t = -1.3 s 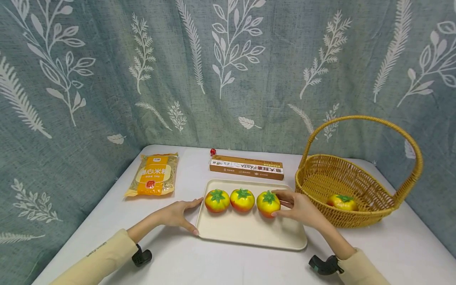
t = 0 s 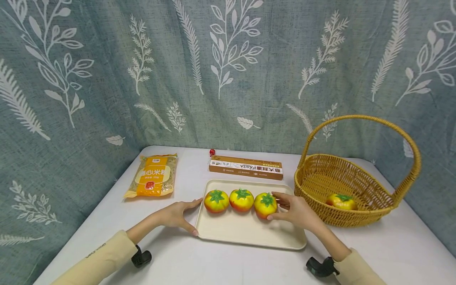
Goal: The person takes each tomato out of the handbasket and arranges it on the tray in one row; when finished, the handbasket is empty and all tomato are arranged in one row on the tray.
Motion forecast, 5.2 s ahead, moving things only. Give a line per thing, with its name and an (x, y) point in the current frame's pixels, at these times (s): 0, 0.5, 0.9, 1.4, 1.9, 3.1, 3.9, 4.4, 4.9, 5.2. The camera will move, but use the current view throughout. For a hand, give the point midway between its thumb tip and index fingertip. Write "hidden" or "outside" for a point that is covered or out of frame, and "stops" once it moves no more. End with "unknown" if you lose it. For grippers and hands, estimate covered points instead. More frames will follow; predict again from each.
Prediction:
yellow-red tomato with green top: (341, 203) (341, 203) (341, 203) (341, 203) (341, 203) (341, 203) (341, 203) (341, 202) (344, 198) (345, 192)
right hand: (274, 203) (277, 197) (292, 186) (308, 182) (321, 182) (334, 184) (339, 195) (339, 198) (340, 190) (341, 186)

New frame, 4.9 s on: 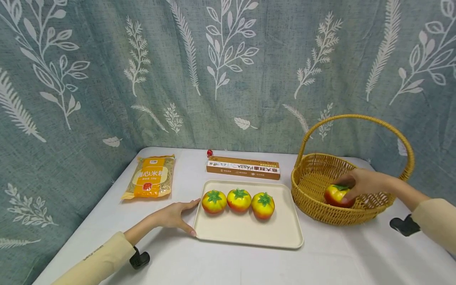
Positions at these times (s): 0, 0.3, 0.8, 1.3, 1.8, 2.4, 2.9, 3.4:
yellow-red tomato with green top: (339, 196) (340, 190) (335, 183) (320, 184) (305, 188) (289, 204) stops
right hand: (336, 189) (337, 184) (334, 180) (320, 181) (309, 185) (293, 199) (291, 202) (290, 201)

